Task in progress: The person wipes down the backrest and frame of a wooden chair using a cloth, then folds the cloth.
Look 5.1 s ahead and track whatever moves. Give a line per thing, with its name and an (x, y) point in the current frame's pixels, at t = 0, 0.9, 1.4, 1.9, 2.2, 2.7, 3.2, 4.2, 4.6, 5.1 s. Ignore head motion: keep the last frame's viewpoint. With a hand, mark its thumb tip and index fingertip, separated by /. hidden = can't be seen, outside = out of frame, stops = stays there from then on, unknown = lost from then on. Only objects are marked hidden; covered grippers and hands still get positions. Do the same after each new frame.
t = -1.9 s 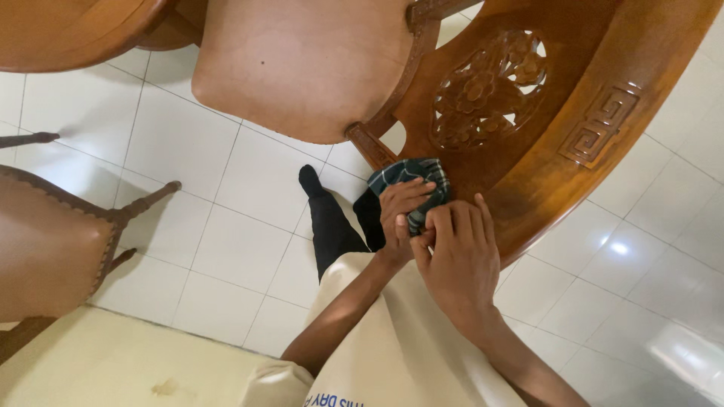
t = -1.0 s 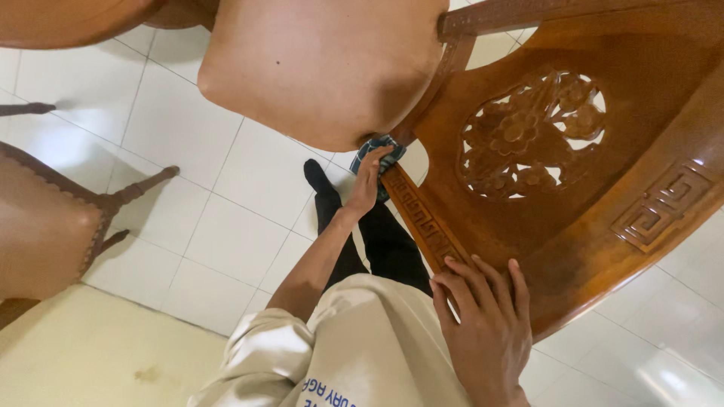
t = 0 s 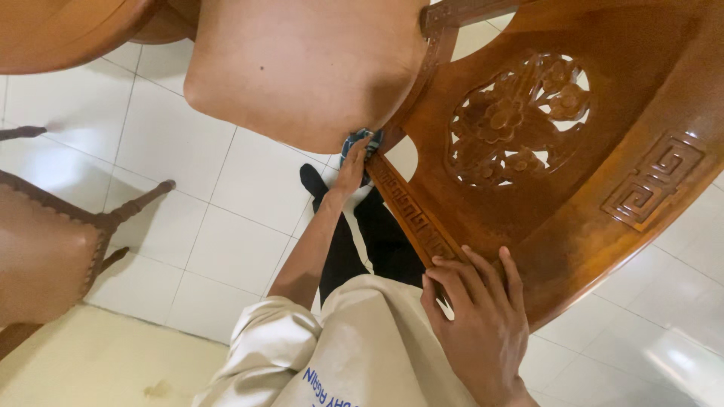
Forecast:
dark green plaid cloth: (361, 147) (396, 182) (423, 221) (438, 242) (429, 234) (467, 292) (444, 257) (383, 172) (368, 152) (360, 144)
left hand: (362, 147)/(370, 134) (393, 193)/(415, 180) (425, 243)/(449, 223) (439, 269)/(467, 247) (429, 256)/(457, 232) (480, 344)/(518, 326) (446, 288)/(475, 255) (373, 185)/(400, 171) (363, 151)/(379, 144) (365, 140)/(379, 131)
right hand: (429, 277)/(436, 272) (510, 302)/(500, 289) (511, 299)/(514, 287) (514, 307)/(530, 299) (537, 322)/(557, 313) (575, 355)/(586, 329) (563, 357)/(529, 311) (457, 282)/(446, 289) (425, 273)/(427, 262) (426, 269)/(429, 261)

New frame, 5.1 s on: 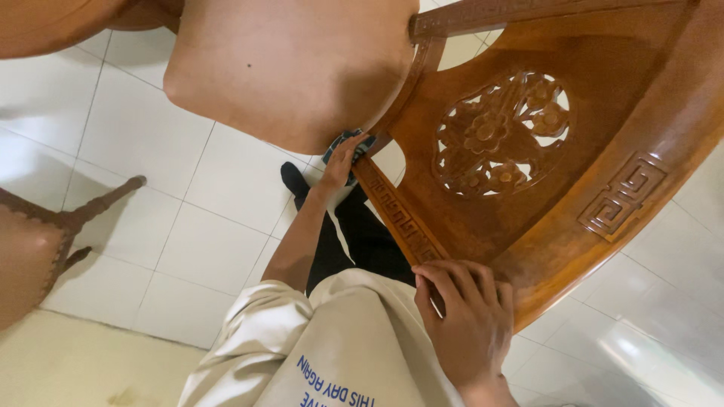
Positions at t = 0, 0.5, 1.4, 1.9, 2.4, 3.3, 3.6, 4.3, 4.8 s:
dark green plaid cloth: (347, 148) (341, 147) (365, 175) (339, 207) (246, 191) (520, 395) (611, 372) outside outside
left hand: (353, 145)/(367, 136) (344, 139)/(355, 132) (371, 174)/(367, 166) (292, 185)/(322, 181) (224, 226)/(213, 180) outside/(492, 303) outside/(621, 321) outside outside
right hand: (419, 277)/(423, 270) (416, 282)/(419, 272) (418, 288)/(423, 276) (405, 288)/(411, 278) (326, 249)/(336, 241) (576, 368)/(615, 343) (637, 354)/(660, 330) outside outside

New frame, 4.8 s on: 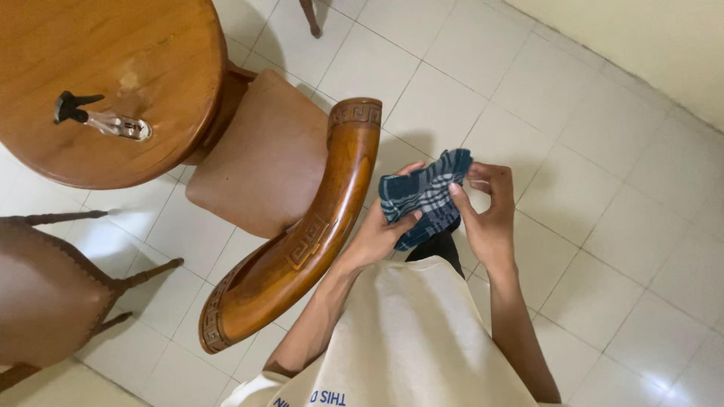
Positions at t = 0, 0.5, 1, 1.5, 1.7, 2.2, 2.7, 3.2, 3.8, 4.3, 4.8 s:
dark green plaid cloth: (423, 199) (508, 121) (494, 92) (403, 62) (373, 49) (334, 104) (339, 102) (336, 102) (336, 118) (345, 107) (340, 120)
left hand: (422, 214)/(421, 167) (490, 112)/(484, 103) (474, 98)/(461, 84) (376, 55)/(341, 51) (321, 97)/(308, 90) (328, 142)/(313, 140) (322, 154)/(310, 150) (328, 143)/(317, 139) (327, 142)/(318, 141) (325, 130)/(317, 128) (334, 126)/(323, 135)
right hand: (453, 186)/(470, 168) (531, 111)/(532, 108) (502, 5)/(472, 51) outside/(381, 57) outside/(349, 27) (355, 95)/(321, 108) (364, 122)/(333, 130) (354, 125)/(331, 130) (344, 112)/(339, 129) (378, 111)/(365, 120) (346, 105)/(344, 127)

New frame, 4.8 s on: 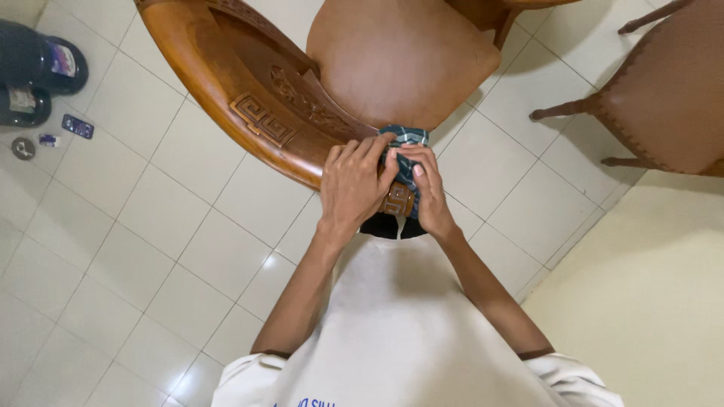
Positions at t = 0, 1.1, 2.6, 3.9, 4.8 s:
dark green plaid cloth: (404, 156) (360, 197) (362, 175) (360, 241) (361, 226)
left hand: (392, 153)/(387, 138) (344, 223)/(337, 219) (333, 214)/(328, 220) (323, 198)/(329, 210) (330, 203)/(329, 210)
right hand: (417, 167)/(398, 159) (371, 207)/(350, 198) (367, 171)/(346, 181) (345, 276)/(338, 284) (352, 241)/(346, 234)

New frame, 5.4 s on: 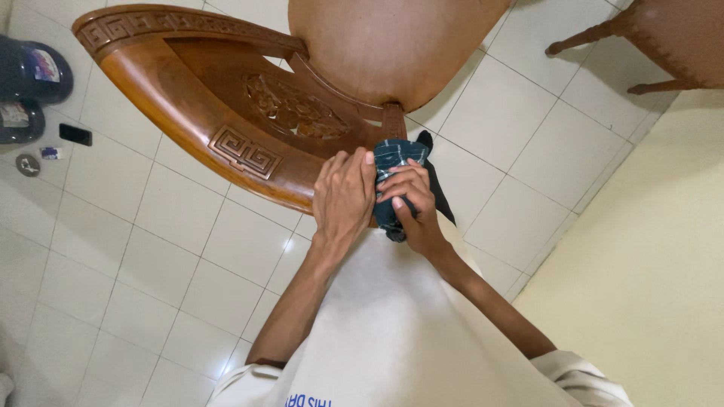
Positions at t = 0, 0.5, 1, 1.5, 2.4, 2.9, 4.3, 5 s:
dark green plaid cloth: (399, 179) (397, 144) (395, 151) (391, 129) (395, 130) (389, 131) (395, 133) (395, 126)
left hand: (368, 153)/(367, 167) (367, 153)/(365, 167) (374, 154)/(366, 170) (369, 157)/(363, 177) (372, 160)/(367, 175) (367, 160)/(363, 178) (376, 171)/(375, 165) (373, 166)/(363, 177)
right hand: (393, 198)/(383, 199) (408, 145)/(385, 154) (403, 161)/(387, 168) (403, 128)/(382, 141) (391, 135)/(378, 142) (392, 134)/(375, 147) (382, 131)/(379, 122) (383, 124)/(378, 117)

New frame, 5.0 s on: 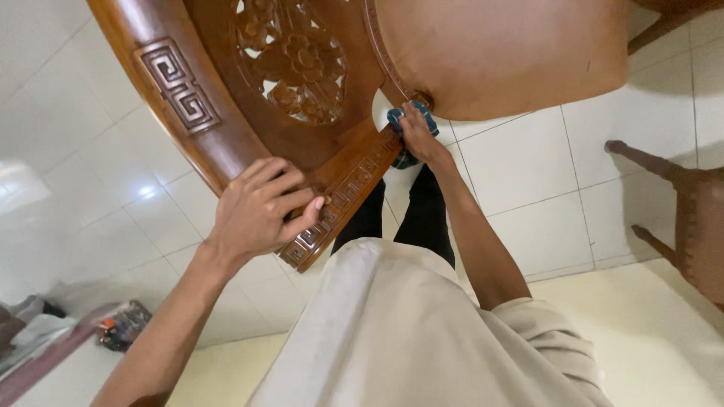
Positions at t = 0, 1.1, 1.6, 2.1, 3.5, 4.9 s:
dark green plaid cloth: (412, 124) (426, 113) (421, 114) (405, 138) (349, 135) (286, 97)
left hand: (319, 199)/(306, 199) (319, 204)/(313, 204) (321, 199)/(307, 204) (321, 201)/(307, 205) (270, 186)/(283, 194) (254, 169)/(274, 178)
right hand: (401, 116)/(404, 101) (412, 93)/(414, 76) (409, 101)/(408, 87) (399, 140)/(393, 121) (351, 114)/(346, 122) (279, 144)/(261, 94)

